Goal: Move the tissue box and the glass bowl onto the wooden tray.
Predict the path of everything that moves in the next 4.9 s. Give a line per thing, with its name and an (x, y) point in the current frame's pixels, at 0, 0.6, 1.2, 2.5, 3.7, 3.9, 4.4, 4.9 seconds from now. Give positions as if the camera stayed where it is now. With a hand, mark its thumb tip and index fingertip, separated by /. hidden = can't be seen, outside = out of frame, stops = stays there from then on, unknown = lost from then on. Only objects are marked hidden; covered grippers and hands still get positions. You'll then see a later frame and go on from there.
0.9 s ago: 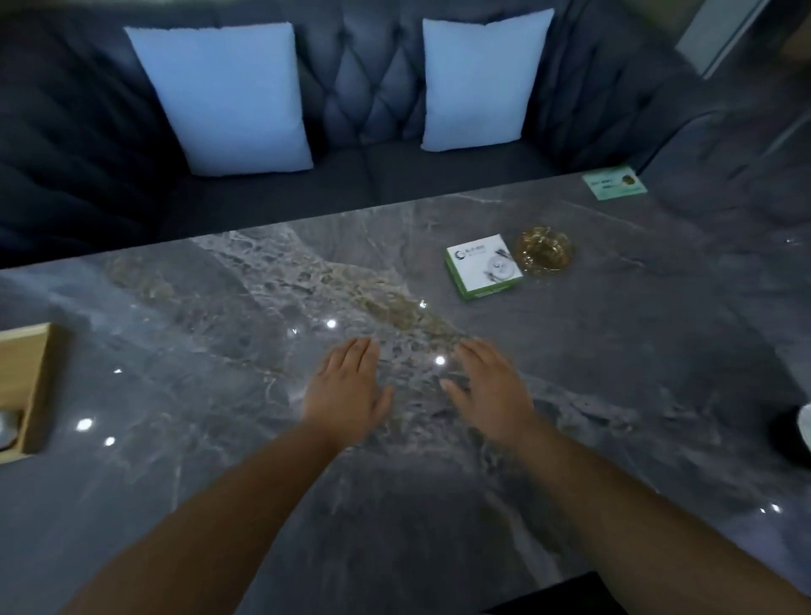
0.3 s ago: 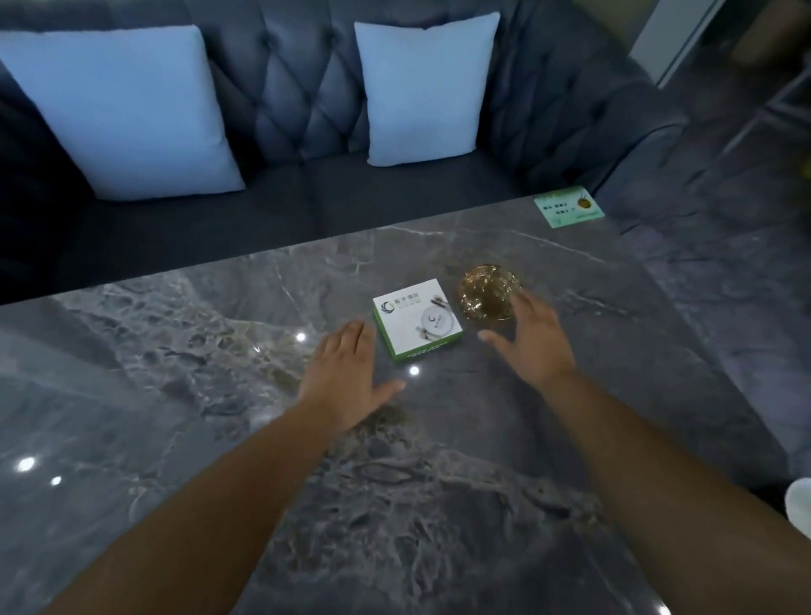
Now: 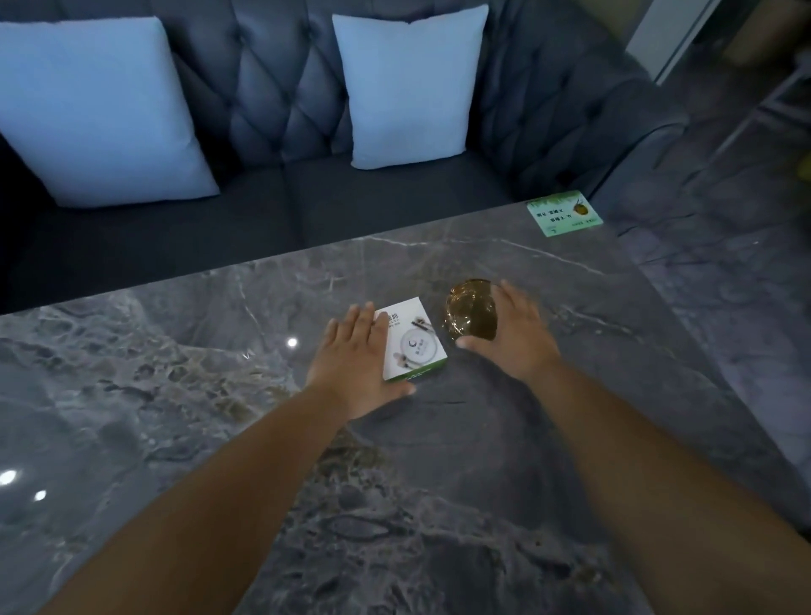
white and green tissue box: (403, 340) (404, 338) (401, 325) outside outside outside outside outside
amber glass bowl: (476, 312) (476, 312) (493, 300) outside outside outside outside outside
left hand: (415, 383)/(381, 307) (413, 376)/(381, 312) (410, 368)/(372, 304) outside outside outside outside outside
right hand: (455, 340)/(497, 283) (455, 347)/(489, 286) (470, 335)/(506, 275) outside/(1, 485) outside outside outside outside

